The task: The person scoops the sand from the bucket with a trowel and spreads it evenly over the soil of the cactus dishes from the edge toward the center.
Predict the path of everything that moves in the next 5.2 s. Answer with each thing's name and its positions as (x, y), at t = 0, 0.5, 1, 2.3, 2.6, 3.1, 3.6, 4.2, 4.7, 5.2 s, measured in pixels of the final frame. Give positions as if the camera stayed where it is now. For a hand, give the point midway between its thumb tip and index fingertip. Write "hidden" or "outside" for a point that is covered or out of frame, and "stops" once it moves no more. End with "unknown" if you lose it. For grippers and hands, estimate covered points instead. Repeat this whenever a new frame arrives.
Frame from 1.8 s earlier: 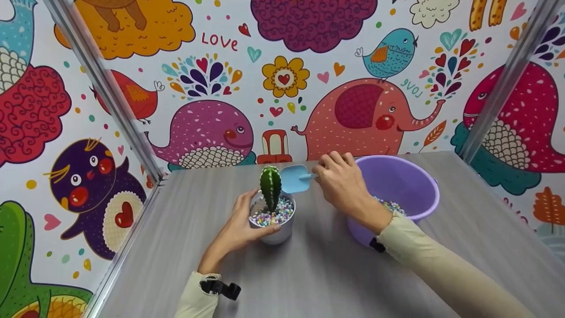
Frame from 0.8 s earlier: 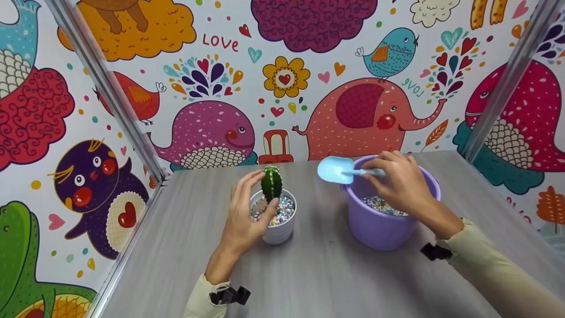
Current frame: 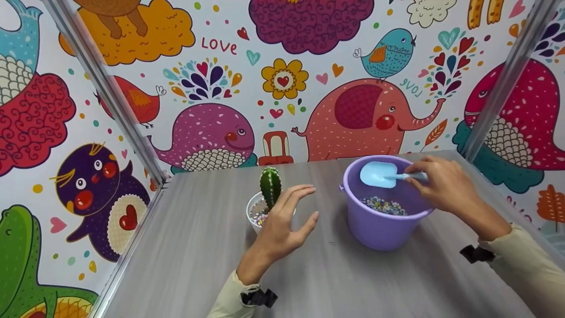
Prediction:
light blue plastic trowel: (389, 176) (390, 182) (392, 194) (384, 205) (384, 205) (379, 201) (380, 196) (383, 187) (384, 184) (380, 179)
left hand: (317, 206) (349, 203) (360, 208) (360, 206) (360, 207) (360, 206) (360, 207) (359, 206) (360, 205) (352, 197)
right hand: (404, 183) (402, 188) (400, 189) (396, 205) (394, 206) (386, 204) (387, 201) (392, 192) (395, 189) (392, 185)

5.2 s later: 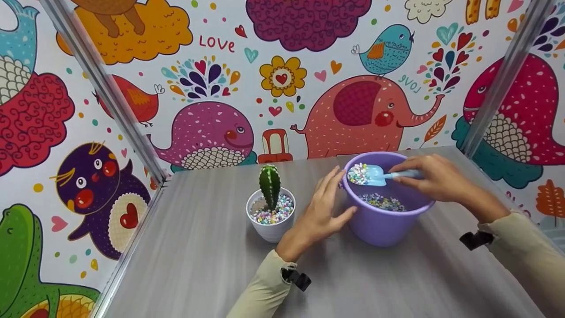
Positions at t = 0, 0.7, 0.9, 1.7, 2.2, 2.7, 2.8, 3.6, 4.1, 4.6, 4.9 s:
light blue plastic trowel: (379, 176) (357, 173) (348, 175) (331, 178) (322, 183) (315, 185) (315, 185) (307, 187) stops
left hand: (350, 194) (292, 176) (278, 175) (269, 198) (273, 203) (271, 207) stops
right hand: (391, 181) (368, 180) (359, 181) (342, 185) (333, 187) (325, 188) (324, 188) (318, 190) (316, 189) stops

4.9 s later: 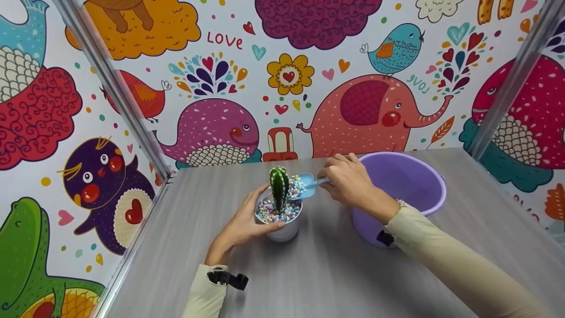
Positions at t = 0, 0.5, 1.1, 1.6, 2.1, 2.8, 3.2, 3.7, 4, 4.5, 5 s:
right hand: (319, 187) (319, 186) (320, 185) (321, 184) (319, 183) (317, 182) (315, 182) (317, 179) stops

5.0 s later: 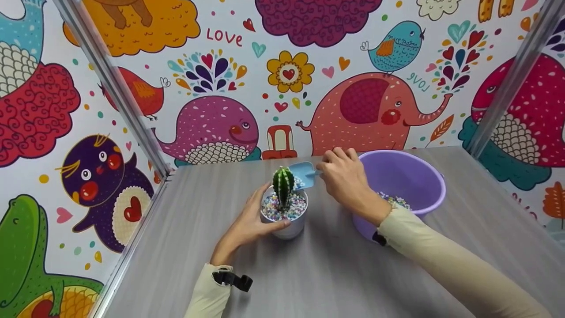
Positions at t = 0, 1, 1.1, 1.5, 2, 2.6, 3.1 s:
light blue plastic trowel: (307, 174) (307, 183) (307, 184) (309, 183) (306, 174) (306, 170) (336, 165)
right hand: (319, 173) (318, 179) (319, 179) (321, 179) (319, 170) (320, 168) (345, 172)

